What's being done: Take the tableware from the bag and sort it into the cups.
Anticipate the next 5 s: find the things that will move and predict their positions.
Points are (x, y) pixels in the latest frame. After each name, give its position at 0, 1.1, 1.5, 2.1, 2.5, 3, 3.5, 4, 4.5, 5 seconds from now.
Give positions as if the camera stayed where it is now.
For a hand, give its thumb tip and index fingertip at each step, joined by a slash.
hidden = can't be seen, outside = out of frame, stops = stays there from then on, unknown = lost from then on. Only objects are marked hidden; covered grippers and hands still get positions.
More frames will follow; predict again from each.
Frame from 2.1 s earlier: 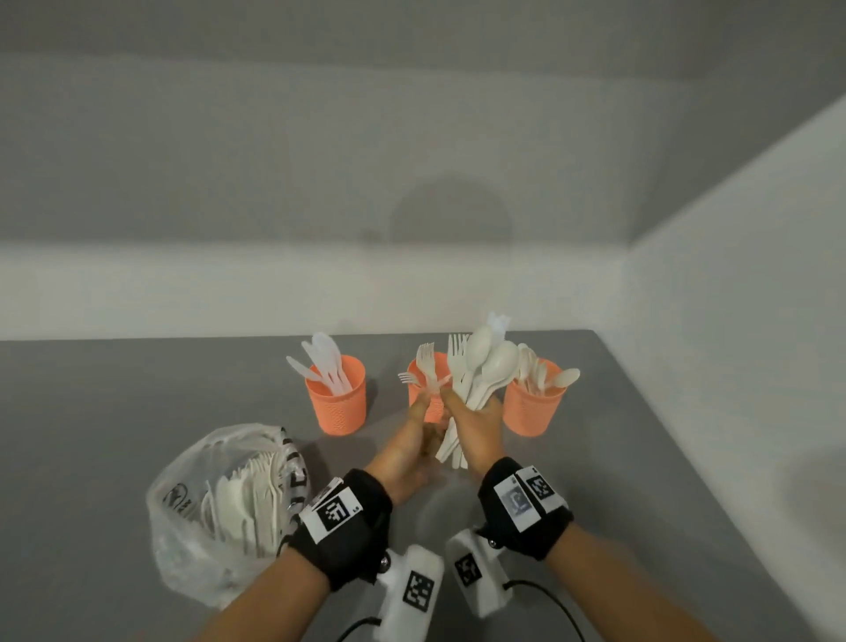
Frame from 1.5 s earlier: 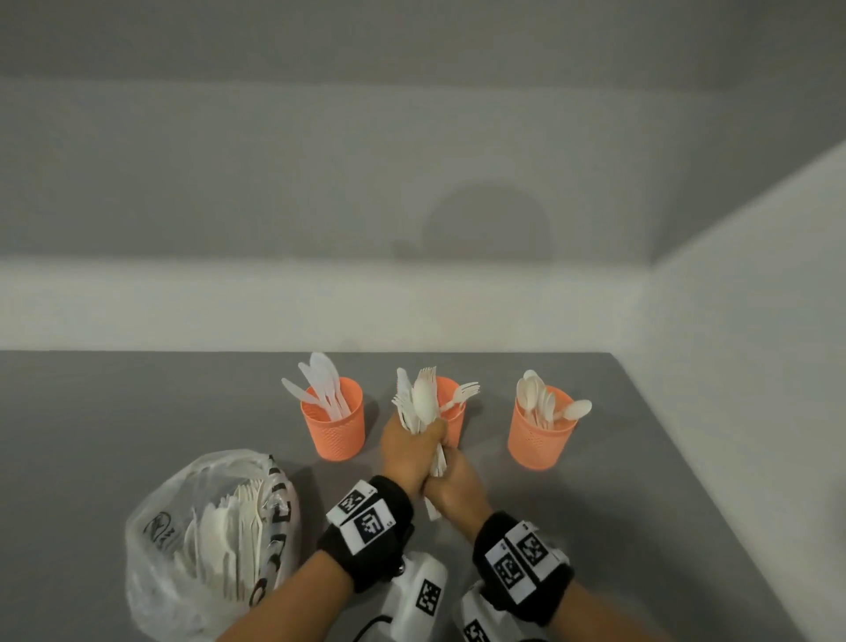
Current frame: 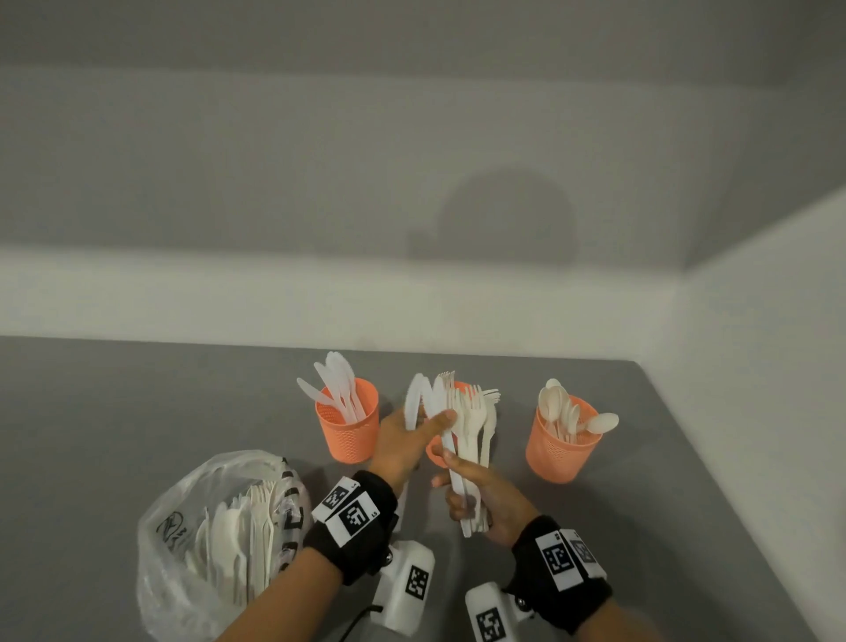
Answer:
bunch of mixed white cutlery: (467, 447) (468, 438) (467, 440) (463, 442) (487, 450) (482, 441) (492, 439) (496, 443) (509, 436) (561, 397)
few white plastic knives: (410, 437) (314, 331) (339, 384) hidden hidden hidden hidden hidden hidden hidden
few white plastic forks: hidden hidden hidden hidden (391, 420) (450, 439) (453, 433) (443, 441) (455, 438) (440, 354)
left hand: (450, 411)/(450, 414) (316, 286)/(325, 326) (359, 356)/(353, 370) (452, 413)/(448, 419) (391, 386)/(406, 384) (475, 420)/(460, 412) (480, 421)/(466, 417) (448, 416)/(461, 423) (468, 411)/(471, 418) (454, 317)/(451, 344)
right hand: (440, 448)/(428, 448) (446, 432)/(447, 455) (453, 426)/(444, 446) (445, 444)/(436, 441) (466, 447)/(462, 446) (467, 460)/(465, 457) (468, 449)/(471, 441) (477, 449)/(465, 441) (493, 434)/(478, 430) (569, 395)/(561, 380)

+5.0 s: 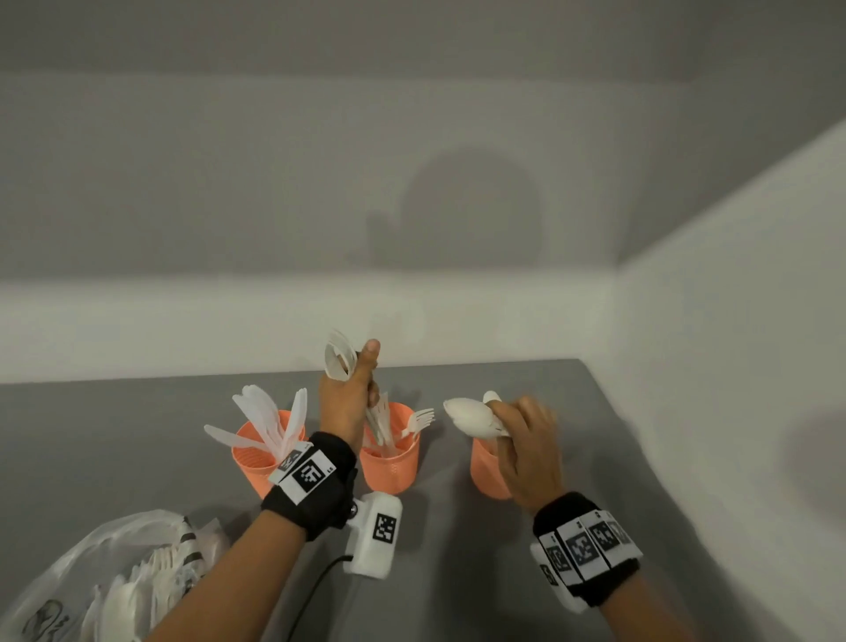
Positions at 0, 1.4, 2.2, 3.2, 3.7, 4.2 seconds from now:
clear plastic bag of cutlery: (116, 589) (116, 589) outside outside (121, 641) outside
few white plastic forks: (357, 384) (391, 433) hidden hidden hidden hidden
left hand: (371, 341)/(369, 371) (406, 404)/(401, 411) (81, 514)/(97, 504) outside/(68, 595) outside/(76, 588) (39, 639)/(60, 593)
right hand: (494, 418)/(487, 402) (505, 415)/(500, 394) (94, 602)/(80, 600) outside/(162, 609) outside/(149, 617) (107, 636)/(104, 621)

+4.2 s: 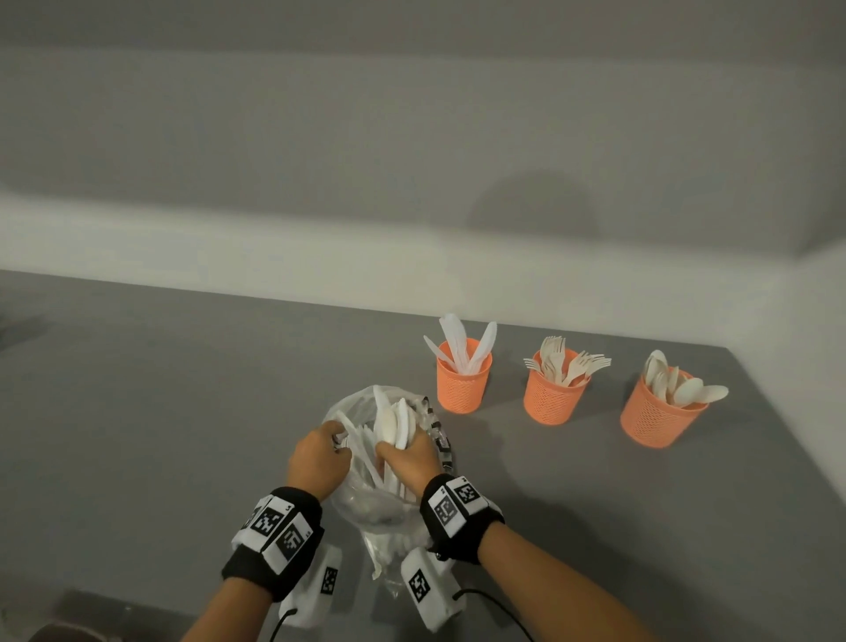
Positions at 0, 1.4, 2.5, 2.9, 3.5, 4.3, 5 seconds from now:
clear plastic bag of cutlery: (386, 466) (415, 430) stops
bunch of mixed white cutlery: (394, 434) (559, 379) (577, 388) (592, 400) (581, 404) (594, 376) (580, 384)
few white plastic knives: hidden hidden hidden (540, 374) (535, 345) (556, 369) (543, 372)
left hand: (339, 447)/(340, 425) (594, 376)/(577, 373) (566, 389)/(562, 388) (534, 360)/(543, 366) (566, 351)/(557, 357) (577, 358)/(580, 370) (552, 357)/(564, 367)
right hand: (382, 455)/(381, 446) (552, 394)/(552, 367) (563, 397)/(557, 394) (571, 395)/(554, 397) (568, 405)/(542, 398) (577, 374)/(581, 357) (569, 373)/(566, 361)

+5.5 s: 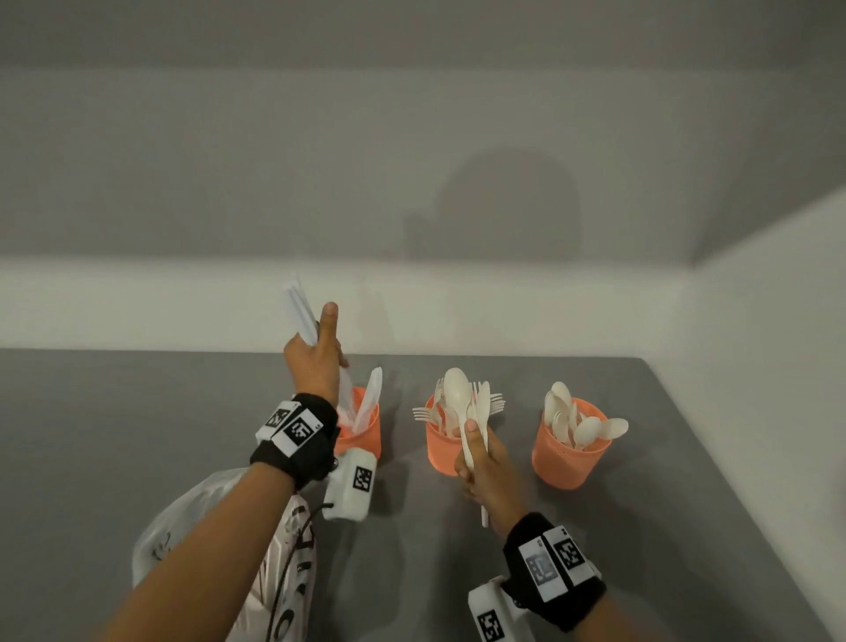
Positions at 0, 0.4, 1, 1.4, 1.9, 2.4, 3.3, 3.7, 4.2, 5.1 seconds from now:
clear plastic bag of cutlery: (225, 556) (225, 556) (225, 556) (225, 556) (225, 556) (225, 556) (225, 556) (225, 556) (225, 556) (249, 582)
bunch of mixed white cutlery: (469, 437) (470, 443) (462, 446) (472, 457) (459, 459) (497, 459) (627, 391) (578, 419) hidden hidden
few white plastic knives: (320, 347) (344, 396) hidden hidden hidden hidden hidden hidden hidden hidden
white plastic fork: hidden hidden hidden (431, 434) (405, 410) (476, 416) hidden hidden hidden hidden
left hand: (330, 303)/(336, 345) (357, 371)/(349, 371) (447, 404)/(461, 429) (401, 390)/(425, 392) (431, 402)/(431, 406) (489, 408)/(487, 419) (465, 366)/(468, 345) (460, 393)/(461, 388) (418, 365)/(397, 333) (179, 575)/(199, 525)
right hand: (470, 420)/(454, 442) (468, 427)/(458, 461) (443, 431)/(449, 467) (450, 447)/(434, 445) (439, 448)/(430, 437) (476, 445)/(472, 423) (608, 384)/(619, 374) (586, 398)/(571, 395) (509, 365)/(521, 334) (221, 591)/(312, 526)

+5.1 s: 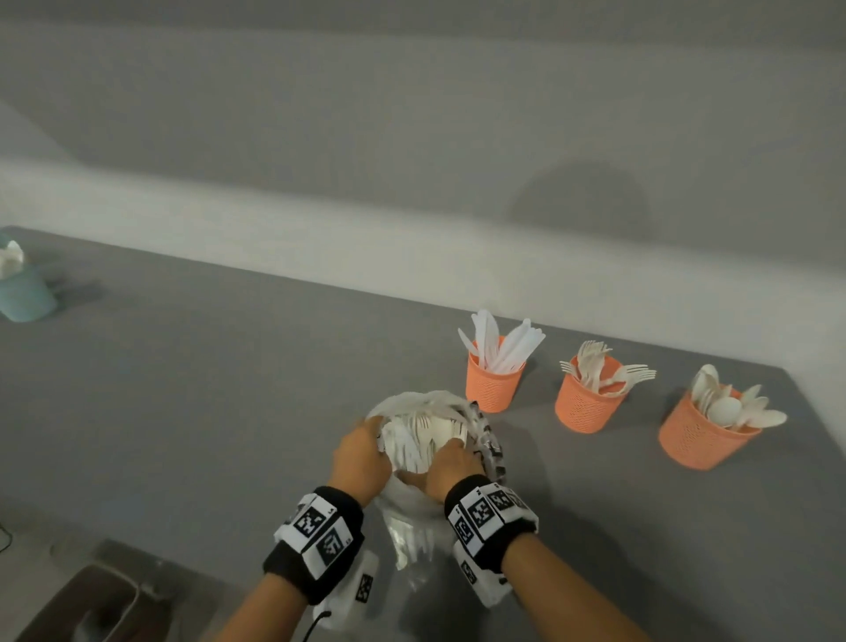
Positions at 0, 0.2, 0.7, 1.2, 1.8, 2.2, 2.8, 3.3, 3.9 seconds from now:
clear plastic bag of cutlery: (430, 463) (432, 462) (406, 460) (403, 463) (398, 465) (411, 443) stops
bunch of mixed white cutlery: hidden hidden hidden (408, 447) (447, 417) (545, 365) (635, 391) (606, 393) (620, 392)
left hand: (377, 444)/(385, 414) (392, 450)/(401, 418) (363, 451)/(367, 413) (361, 452)/(360, 415) (360, 432)/(364, 415) (441, 373)/(460, 379) (608, 384)/(637, 427) (637, 390)/(621, 391) (583, 342)/(593, 354)
right hand: (397, 469)/(459, 442) (391, 473)/(462, 429) (389, 467)/(423, 445) (392, 471)/(416, 456) (430, 406)/(430, 403) (526, 344)/(525, 353) (598, 385)/(607, 377) (594, 422)/(585, 406) (588, 384)/(587, 387)

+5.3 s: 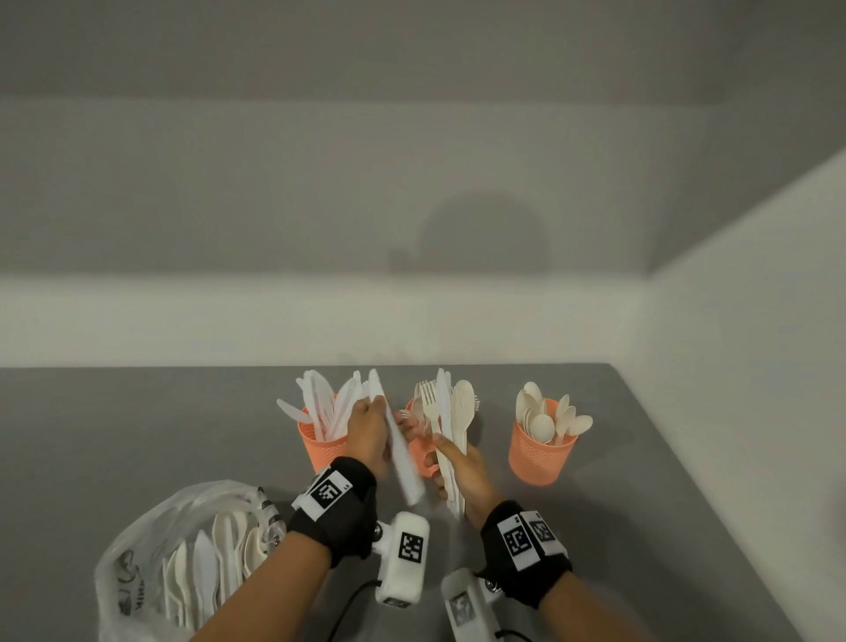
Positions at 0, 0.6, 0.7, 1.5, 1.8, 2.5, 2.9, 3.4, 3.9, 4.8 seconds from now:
few white plastic knives: (395, 437) (394, 425) (396, 425) (402, 427) (409, 428) (419, 434) (393, 423) (300, 342) (327, 398) hidden
white plastic fork: hidden hidden hidden hidden hidden hidden hidden hidden (431, 435) (392, 412)
left hand: (382, 399)/(392, 398) (435, 400)/(427, 404) (435, 401)/(428, 406) (426, 400)/(426, 407) (420, 400)/(426, 407) (417, 404)/(424, 407) (376, 380)/(393, 397) (305, 296)/(310, 329) (338, 375)/(328, 364) (393, 393)/(415, 395)
right hand: (432, 433)/(421, 440) (420, 445)/(422, 434) (419, 443)/(421, 435) (425, 435)/(418, 443) (437, 426)/(418, 443) (435, 433)/(433, 416) (440, 430)/(430, 426) (436, 416)/(430, 415) (436, 421)/(426, 437) (442, 419)/(420, 428)

